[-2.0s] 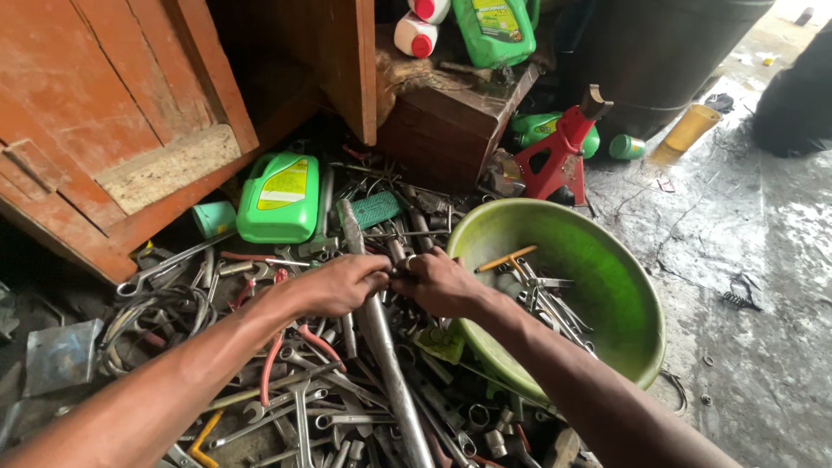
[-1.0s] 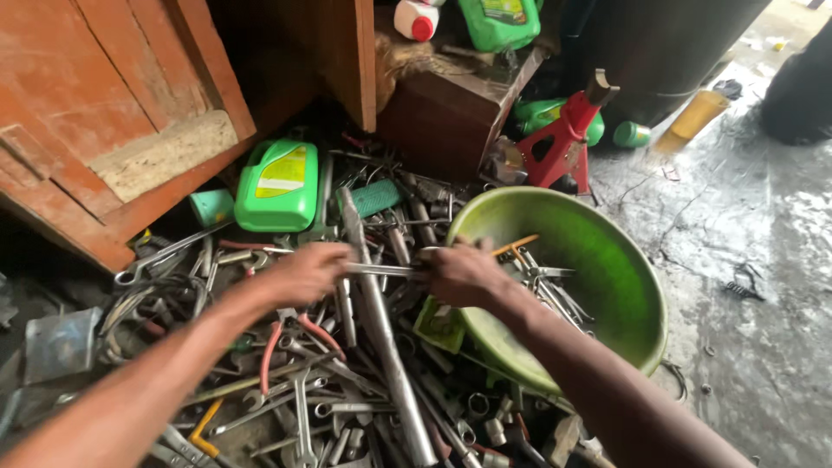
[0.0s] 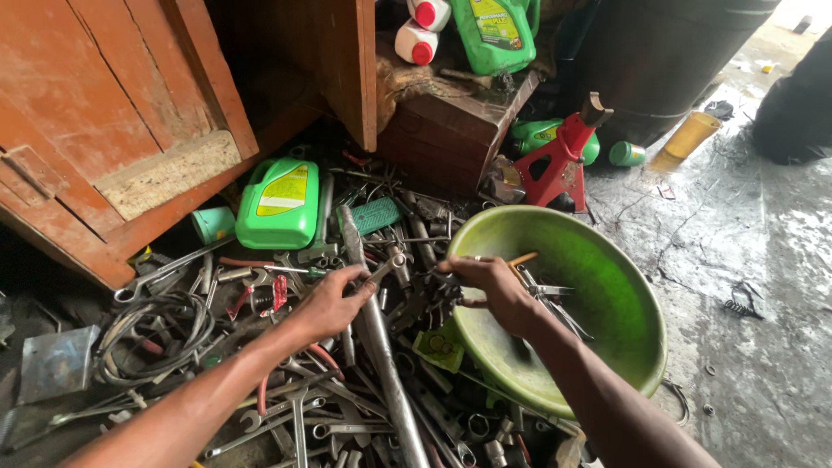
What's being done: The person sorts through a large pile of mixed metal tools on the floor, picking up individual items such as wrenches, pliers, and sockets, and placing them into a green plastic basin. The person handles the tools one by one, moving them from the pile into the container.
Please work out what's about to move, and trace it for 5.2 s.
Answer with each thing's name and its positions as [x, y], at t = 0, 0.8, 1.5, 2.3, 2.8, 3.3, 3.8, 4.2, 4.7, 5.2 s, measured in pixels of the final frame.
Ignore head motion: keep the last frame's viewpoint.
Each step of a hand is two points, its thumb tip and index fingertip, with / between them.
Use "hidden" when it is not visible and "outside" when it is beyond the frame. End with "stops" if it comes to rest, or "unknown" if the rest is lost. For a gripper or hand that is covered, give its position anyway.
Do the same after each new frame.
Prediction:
silver combination wrench: [367, 281] [370, 268] [352, 250] [382, 279] [384, 281] [387, 281] [377, 283] [340, 340] [338, 270] [357, 261]
dark striped rag: [426, 298] [415, 327] [411, 295] [422, 312] [426, 311] [413, 307] [429, 315] [472, 196] [414, 277] [410, 287]
left hand: [372, 286]/[369, 279] [391, 275]/[387, 288] [369, 250]/[364, 272] [393, 263]/[394, 284] [390, 272]/[391, 298] [396, 271]/[400, 290] [386, 285]/[387, 294] [344, 333]/[331, 348] [349, 268]/[346, 286] [365, 256]/[373, 287]
right hand: [456, 264]/[444, 268] [419, 275]/[413, 267] [425, 256]/[416, 251] [425, 248]/[420, 245] [430, 258]/[428, 239] [429, 263]/[422, 249] [418, 272]/[417, 266] [466, 115]/[456, 125] [421, 242]/[412, 238] [416, 253]/[413, 247]

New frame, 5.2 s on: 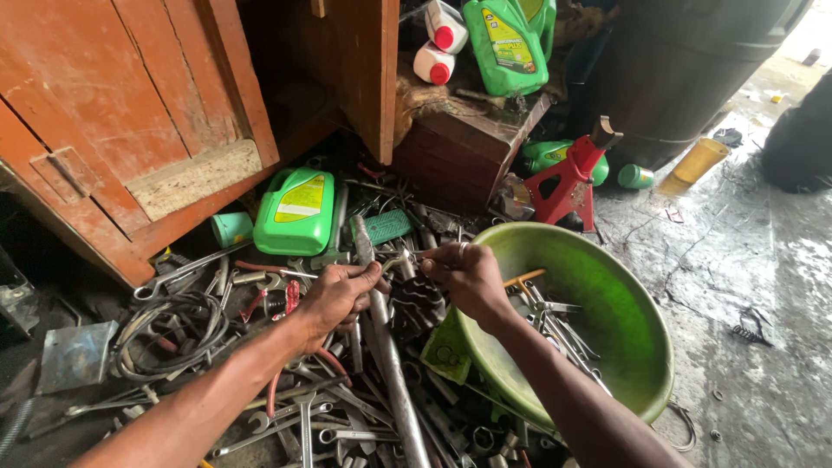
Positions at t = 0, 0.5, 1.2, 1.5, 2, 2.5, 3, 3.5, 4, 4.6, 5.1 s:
silver combination wrench: [369, 272] [385, 271] [377, 307] [338, 296] [283, 282] [335, 240] [338, 251] [345, 262] [340, 271] [338, 237] [308, 239]
dark striped rag: [419, 299] [413, 302] [414, 313] [408, 262] [435, 378] [403, 344] [381, 348] [393, 363] [402, 355] [381, 349] [379, 312]
left hand: [377, 267]/[384, 297] [393, 265]/[389, 293] [391, 306]/[374, 326] [366, 289]/[359, 296] [284, 247]/[285, 248] [310, 206]/[328, 205] [309, 223]/[328, 227] [313, 233]/[330, 237] [314, 240]/[329, 242] [339, 211]/[343, 219] [325, 251]/[323, 238]
right hand: [425, 265]/[423, 260] [420, 256]/[414, 249] [428, 257]/[419, 267] [450, 199]/[446, 216] [418, 274]/[419, 279] [379, 298]/[379, 298] [399, 298]/[392, 276] [395, 302]/[390, 300] [392, 305]/[393, 283] [403, 253]/[403, 264] [441, 228]/[438, 242]

